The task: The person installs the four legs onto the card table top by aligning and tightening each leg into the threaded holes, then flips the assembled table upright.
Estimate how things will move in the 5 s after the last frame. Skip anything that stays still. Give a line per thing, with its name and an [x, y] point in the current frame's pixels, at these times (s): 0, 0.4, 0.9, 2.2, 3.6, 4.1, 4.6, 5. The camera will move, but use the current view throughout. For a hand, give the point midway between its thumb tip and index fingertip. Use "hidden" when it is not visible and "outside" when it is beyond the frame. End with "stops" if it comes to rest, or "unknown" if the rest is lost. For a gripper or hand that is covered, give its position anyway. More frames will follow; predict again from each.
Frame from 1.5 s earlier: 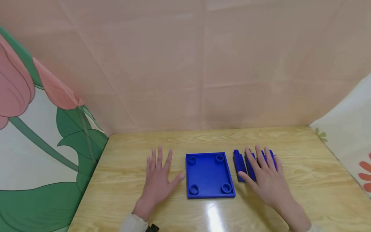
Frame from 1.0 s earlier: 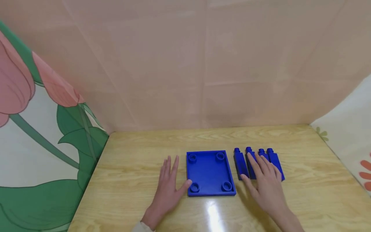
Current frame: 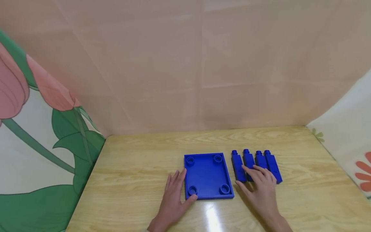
blue table leg: [238, 166] [238, 166] [237, 167] [246, 170] [208, 150] [196, 150] [192, 152] [191, 153]
right hand: [246, 175] [244, 175] [244, 175] [261, 172] [222, 141] [207, 139] [200, 141] [196, 144]

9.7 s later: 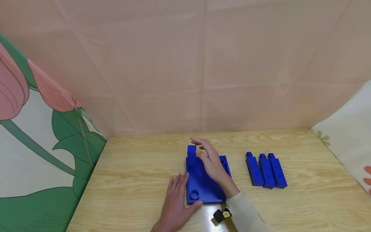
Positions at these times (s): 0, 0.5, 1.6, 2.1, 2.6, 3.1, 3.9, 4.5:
right hand: [200, 145] [198, 148] [199, 146] [198, 148] [197, 150] [198, 150] [200, 149] [236, 165]

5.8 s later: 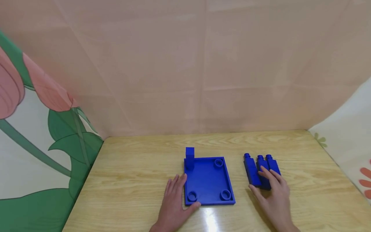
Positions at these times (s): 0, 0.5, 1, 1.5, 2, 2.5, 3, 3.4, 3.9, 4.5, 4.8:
blue table leg: [252, 171] [252, 171] [250, 172] [246, 172] [246, 172] [246, 172] [246, 174] [251, 175] [256, 178] [249, 173] [243, 162]
right hand: [263, 178] [263, 178] [261, 179] [258, 181] [257, 182] [257, 182] [261, 180] [269, 178] [271, 178] [261, 165] [255, 153]

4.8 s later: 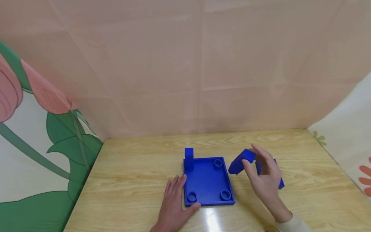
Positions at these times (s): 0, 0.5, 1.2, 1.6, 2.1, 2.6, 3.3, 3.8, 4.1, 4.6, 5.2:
blue table leg: [241, 162] [228, 151] [221, 153] stops
right hand: [254, 152] [240, 142] [231, 145] [228, 146] stops

